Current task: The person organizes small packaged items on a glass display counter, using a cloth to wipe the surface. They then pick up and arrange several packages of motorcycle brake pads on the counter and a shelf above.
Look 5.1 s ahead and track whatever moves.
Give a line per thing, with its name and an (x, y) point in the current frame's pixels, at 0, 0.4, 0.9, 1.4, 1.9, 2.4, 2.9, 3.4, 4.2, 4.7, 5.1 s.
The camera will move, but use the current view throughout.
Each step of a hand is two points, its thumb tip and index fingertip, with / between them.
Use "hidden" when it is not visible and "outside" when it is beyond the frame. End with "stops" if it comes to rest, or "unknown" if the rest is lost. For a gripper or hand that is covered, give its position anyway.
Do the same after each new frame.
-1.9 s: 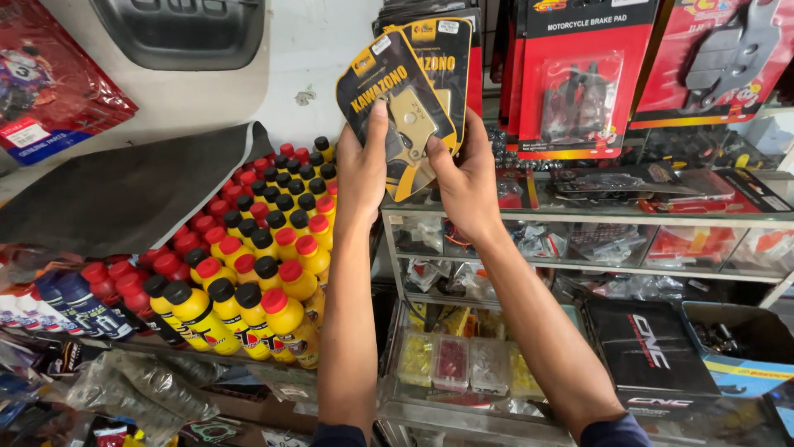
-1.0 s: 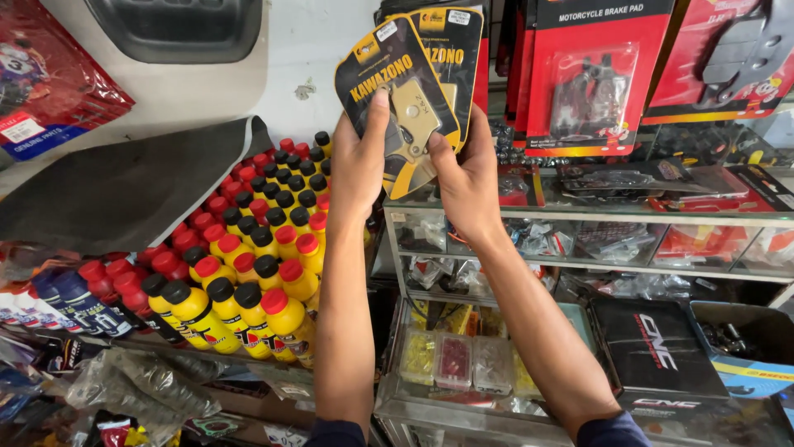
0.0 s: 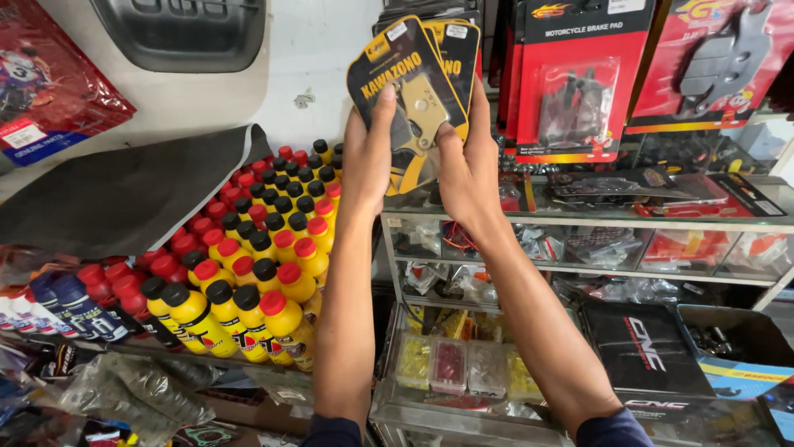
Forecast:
bunch of black and yellow Kawazono brake pad packs: (409, 104) (409, 109) (415, 120) (418, 121) (412, 129) (408, 147) (412, 165) (414, 200) (427, 334) (424, 340) (424, 341)
left hand: (385, 97)/(400, 96) (381, 102)/(395, 95) (397, 109)/(374, 98) (400, 108)/(370, 98) (396, 120)/(375, 107) (393, 131)/(377, 130) (395, 152)/(381, 147) (403, 195)/(381, 189) (422, 319)/(420, 317) (421, 329)/(406, 320) (425, 328)/(413, 320)
right hand: (449, 134)/(471, 77) (440, 143)/(472, 78) (440, 151)/(464, 82) (448, 150)/(470, 80) (448, 153)/(464, 89) (440, 174)/(443, 165) (445, 191)/(443, 179) (451, 228)/(450, 221) (456, 345)/(450, 337) (446, 353)/(452, 343) (445, 365)/(454, 338)

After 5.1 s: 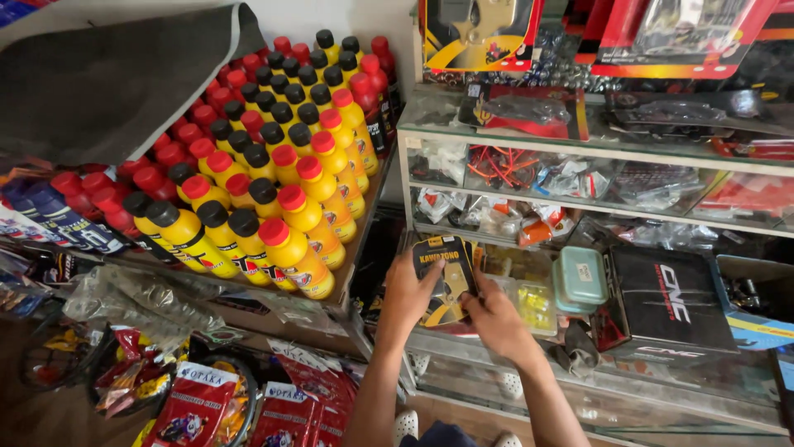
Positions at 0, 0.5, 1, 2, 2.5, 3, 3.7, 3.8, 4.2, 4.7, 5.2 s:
black and yellow Kawazono brake pad pack: (478, 30) (478, 30) (478, 30) (478, 30) (478, 30) outside outside outside outside (433, 135) (442, 272)
left hand: (442, 263)/(429, 253) (443, 268)/(429, 254) (425, 270)/(416, 251) (416, 270)/(413, 260) (434, 59)/(396, 26) (439, 27)/(430, 14) (446, 37)/(432, 18) (443, 40)/(431, 20) (428, 26)/(415, 11) (414, 183)/(402, 159) (428, 284)/(421, 273)
right hand: (460, 301)/(471, 273) (461, 301)/(473, 269) (463, 302)/(473, 274) (484, 262)/(487, 235) (493, 93)/(558, 27) (489, 35)/(511, 13) (492, 41)/outside (491, 45)/outside (501, 25)/(525, 6) (476, 168)/(481, 157) (469, 280)/(471, 274)

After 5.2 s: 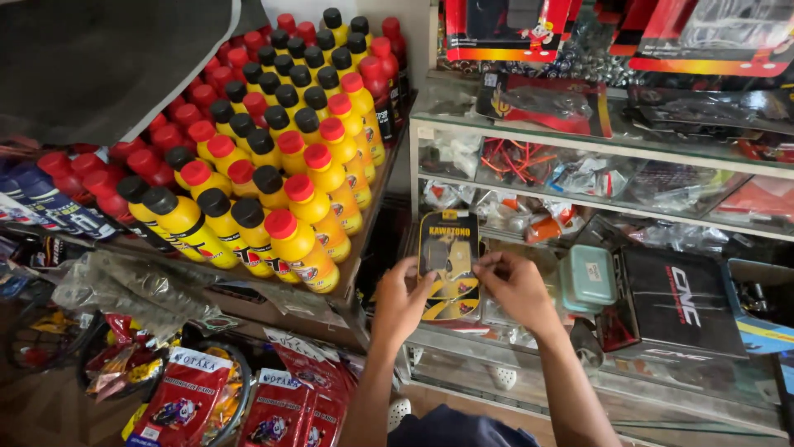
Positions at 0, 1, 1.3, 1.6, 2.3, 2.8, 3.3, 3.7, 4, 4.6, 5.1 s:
black and yellow Kawazono brake pad pack: (449, 264) (451, 277) (450, 274) (454, 281) stops
bunch of red and black motorcycle brake pad packs: (502, 25) (502, 25) (502, 25) (502, 25) outside outside outside outside outside outside outside
left hand: (435, 276)/(428, 265) (431, 289)/(420, 276) (428, 287)/(412, 275) (430, 255)/(424, 238) (476, 52)/(459, 17) (477, 11)/outside (459, 2)/outside (458, 4)/outside (468, 1)/outside outside outside
right hand: (477, 274)/(478, 268) (485, 290)/(479, 287) (485, 290)/(481, 285) (515, 248)/(508, 243) (533, 70)/(579, 10) (520, 65)/outside (529, 46)/outside (522, 42)/(590, 1) (532, 32)/(570, 8) (528, 27)/outside (538, 16)/outside

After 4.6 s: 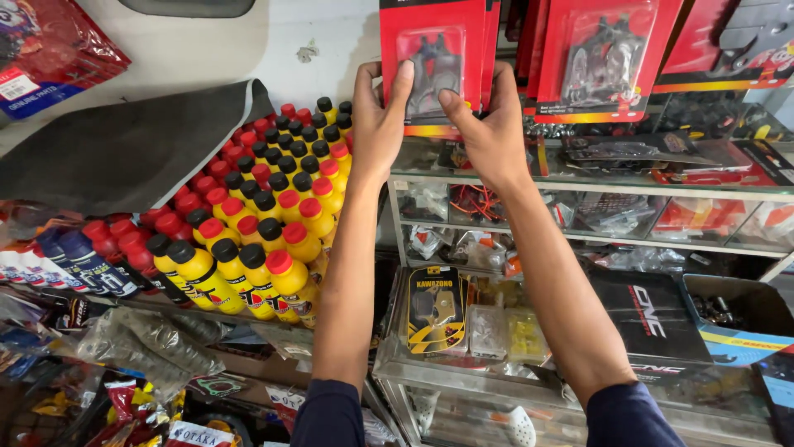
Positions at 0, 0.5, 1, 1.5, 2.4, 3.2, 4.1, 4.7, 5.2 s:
bunch of red and black motorcycle brake pad packs: (433, 68) (436, 72) (435, 73) (441, 71) (446, 81) (393, 176) (379, 176) (392, 162) (390, 176)
red brake pad pack with grey pads: hidden hidden hidden hidden hidden (438, 62) (441, 67) (437, 149) (443, 191)
left hand: (405, 72)/(401, 70) (403, 66)/(397, 64) (406, 63)/(376, 19) (418, 64)/(388, 20) (418, 82)/(415, 56) (373, 191)/(367, 172) (349, 203)/(349, 176) (365, 189)/(354, 158) (357, 205)/(359, 176)
right hand: (446, 97)/(466, 73) (447, 90)/(466, 72) (443, 96)/(491, 40) (448, 89)/(497, 25) (460, 105)/(500, 37) (458, 109)/(500, 65) (477, 88)/(489, 71) (450, 170)/(448, 159) (450, 83)/(481, 61)

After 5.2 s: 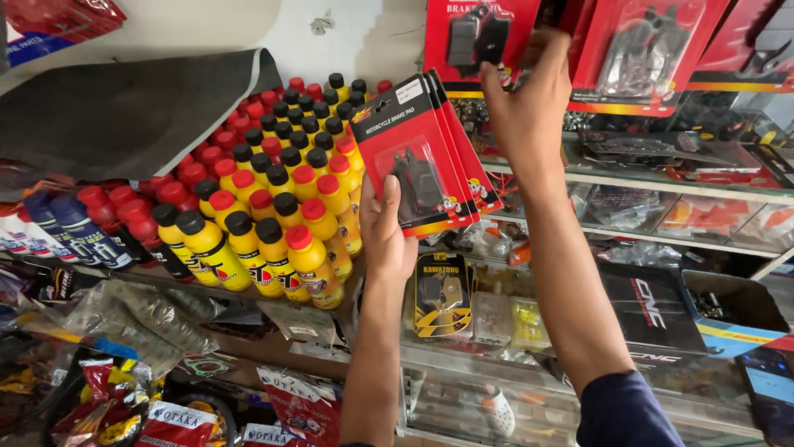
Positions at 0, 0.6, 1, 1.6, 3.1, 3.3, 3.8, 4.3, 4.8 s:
bunch of red and black motorcycle brake pad packs: (413, 159) (406, 167) (403, 173) (402, 187) (522, 315) stops
red brake pad pack with grey pads: (475, 174) (465, 172) (460, 178) (464, 196) hidden hidden hidden hidden hidden
red brake pad pack with dark pads: (478, 40) (479, 41) (476, 43) (463, 85) hidden hidden hidden hidden hidden
left hand: (391, 182)/(392, 154) (384, 191)/(388, 168) (384, 196)/(386, 172) (385, 207)/(380, 181) (523, 305)/(491, 281) (515, 306)/(488, 288) (516, 314)/(497, 299) (522, 319)/(500, 311) (526, 346)/(502, 316)
right hand: (489, 66)/(525, 46) (463, 77)/(529, 38) (496, 72)/(519, 64) (506, 117)/(512, 117) (542, 348)/(563, 309) (547, 346)/(560, 318) (547, 347)/(552, 329) (550, 346)/(554, 331) (545, 351)/(555, 332)

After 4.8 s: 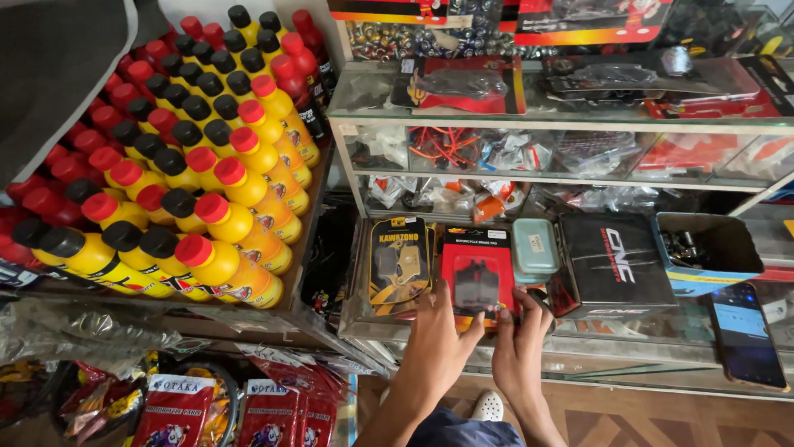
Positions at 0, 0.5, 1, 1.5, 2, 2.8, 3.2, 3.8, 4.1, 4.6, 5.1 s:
red blister packs of grey brake pads: (388, 10) (388, 10) (388, 10) (388, 10) (388, 10) outside outside outside outside outside outside
left hand: (481, 320)/(454, 287) (453, 339)/(460, 284) (443, 330)/(456, 282) (443, 334)/(447, 290) (441, 329)/(438, 283) (417, 315)/(401, 273) (345, 126)/(306, 81) outside outside outside outside
right hand: (505, 315)/(516, 293) (505, 313)/(512, 290) (501, 316)/(509, 292) (498, 323)/(525, 295) (450, 127)/(454, 80) (414, 8)/(433, 5) (415, 3)/outside outside (417, 3)/outside outside (414, 2)/outside

